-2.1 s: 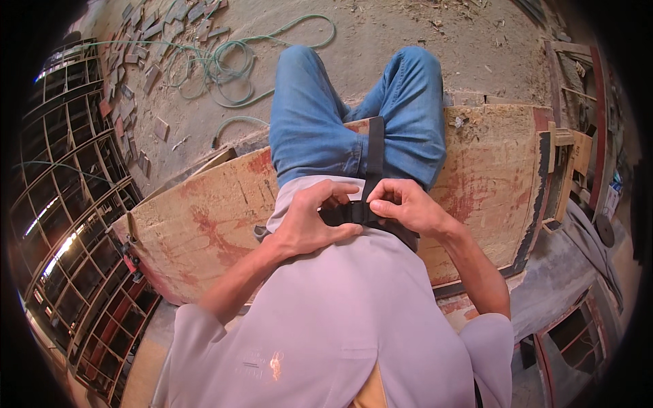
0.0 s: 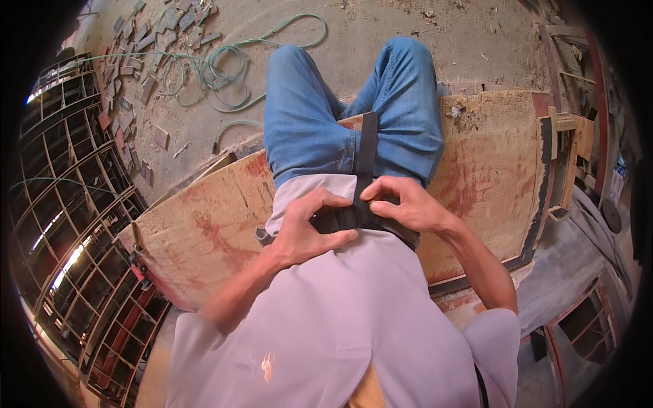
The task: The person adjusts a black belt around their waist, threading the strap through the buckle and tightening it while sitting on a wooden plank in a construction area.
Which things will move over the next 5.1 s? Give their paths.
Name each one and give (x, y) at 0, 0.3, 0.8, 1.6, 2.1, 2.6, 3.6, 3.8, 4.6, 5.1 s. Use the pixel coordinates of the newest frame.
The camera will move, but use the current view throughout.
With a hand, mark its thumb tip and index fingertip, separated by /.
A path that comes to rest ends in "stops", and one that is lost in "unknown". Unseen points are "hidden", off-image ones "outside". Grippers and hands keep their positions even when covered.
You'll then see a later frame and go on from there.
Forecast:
black belt with buckle: (350, 216) (352, 218) (356, 217) (354, 207) (354, 201) (351, 202) (348, 202) (339, 211) (325, 210) (323, 215)
left hand: (350, 233)/(347, 202) (352, 235)/(351, 207) (352, 234)/(350, 210) (352, 218)/(350, 198) (343, 216)/(353, 206) (331, 218)/(347, 190) (322, 236)/(331, 225) (312, 257)/(317, 250) (175, 185)/(154, 184) (306, 250)/(297, 230)
right hand: (369, 206)/(367, 206) (368, 211)/(360, 208) (379, 222)/(380, 213) (375, 214)/(377, 206) (372, 206)/(371, 200) (371, 197)/(377, 203) (370, 184)/(374, 199) (374, 203)/(377, 203) (399, 200)/(399, 185) (332, 227)/(339, 206)

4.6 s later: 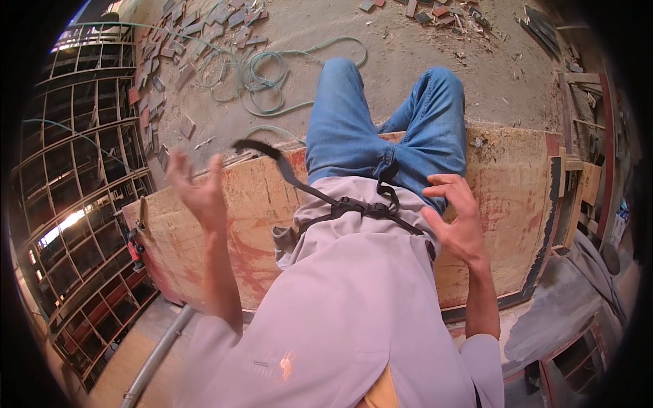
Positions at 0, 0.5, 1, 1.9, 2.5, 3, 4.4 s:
black belt with buckle: (359, 207) (357, 211) (365, 205) (367, 196) (369, 199) (385, 198) (396, 209)
left hand: (212, 156)/(190, 150) (322, 255)/(315, 235) (313, 260)/(309, 251) (354, 202)/(354, 170) (357, 221)/(349, 191) (376, 206)/(378, 185) (394, 223)/(393, 200)
right hand: (429, 206)/(430, 191) (364, 224)/(371, 207) (380, 209)/(380, 194) (379, 182)/(382, 185) (377, 176)/(379, 181) (399, 217)/(406, 198) (432, 202)/(448, 187)

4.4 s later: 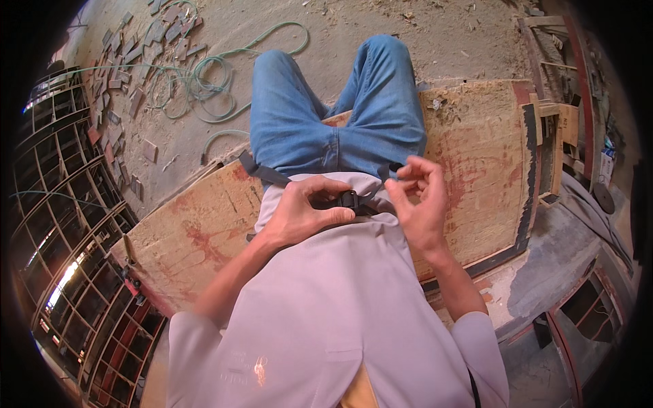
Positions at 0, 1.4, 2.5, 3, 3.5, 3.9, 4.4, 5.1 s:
black belt with buckle: (350, 201) (344, 195) (340, 197) (341, 200) (342, 198) (347, 203) (341, 207) (339, 222)
left hand: (351, 215)/(347, 190) (341, 207)/(335, 193) (337, 204)/(332, 190) (332, 202)/(334, 194) (326, 205)/(322, 197) (336, 206)/(332, 198) (325, 212)/(321, 202) (323, 219)/(327, 208)
right hand: (389, 184)/(405, 165) (356, 195)/(363, 200) (349, 202)/(340, 187) (346, 214)/(340, 189) (352, 214)/(349, 187) (348, 217)/(344, 192) (360, 215)/(354, 195) (335, 219)/(332, 217)

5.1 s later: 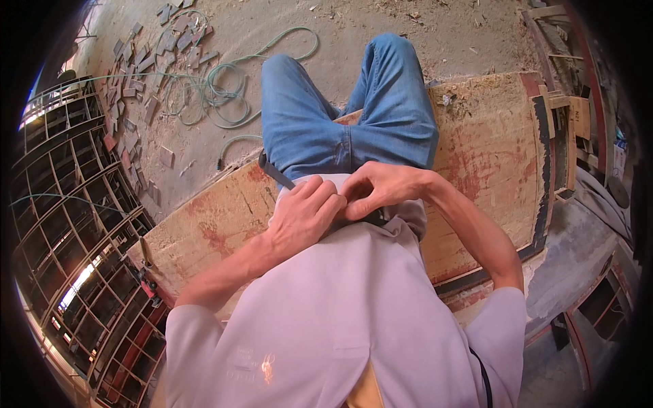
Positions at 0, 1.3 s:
black belt with buckle: (352, 217) (372, 209)
left hand: (336, 214)/(339, 202) (356, 208)/(356, 195)
right hand: (347, 214)/(345, 212) (366, 191)/(373, 205)

